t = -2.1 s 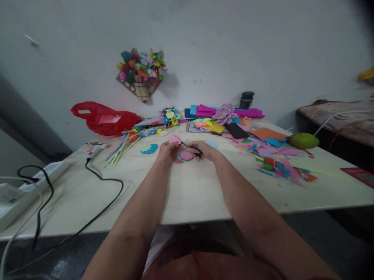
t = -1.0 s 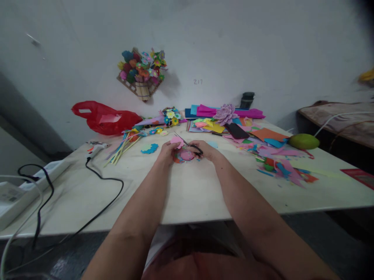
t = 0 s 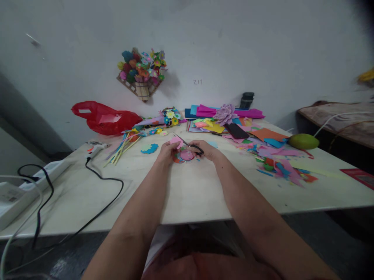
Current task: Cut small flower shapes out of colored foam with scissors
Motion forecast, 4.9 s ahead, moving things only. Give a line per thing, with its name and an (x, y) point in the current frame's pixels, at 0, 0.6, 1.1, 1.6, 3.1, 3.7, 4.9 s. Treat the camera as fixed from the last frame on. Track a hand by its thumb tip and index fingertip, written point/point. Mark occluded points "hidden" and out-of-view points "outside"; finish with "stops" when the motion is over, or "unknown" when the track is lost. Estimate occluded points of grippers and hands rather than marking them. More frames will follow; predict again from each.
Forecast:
black-handled scissors: (189, 145) (189, 146) (189, 146) (189, 145) (186, 143) (186, 142) (196, 136)
small pink foam piece: (176, 142) (176, 143) (177, 143) (179, 142) (180, 142) (181, 143) (184, 147)
right hand: (186, 149)/(188, 150) (186, 150)/(188, 151) (186, 149)/(188, 150) (186, 148)/(188, 150) (182, 146)/(185, 147) (182, 147)/(185, 145) (190, 142)/(191, 136)

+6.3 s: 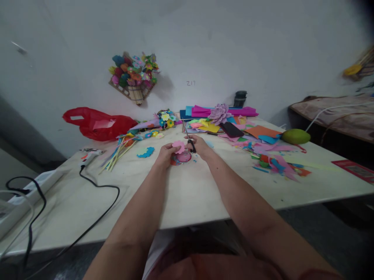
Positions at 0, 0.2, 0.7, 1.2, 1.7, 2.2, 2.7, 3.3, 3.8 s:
black-handled scissors: (189, 139) (188, 140) (184, 146) stops
small pink foam piece: (179, 147) (177, 145) (172, 143) stops
left hand: (181, 147)/(179, 147) (179, 145)/(177, 144) (176, 143)/(173, 141) (174, 143)/(173, 141) (174, 143)/(173, 141) (174, 143)/(172, 141) (175, 143)/(172, 142) stops
right hand: (185, 146)/(184, 138) (185, 148)/(183, 140) (181, 149)/(185, 152) stops

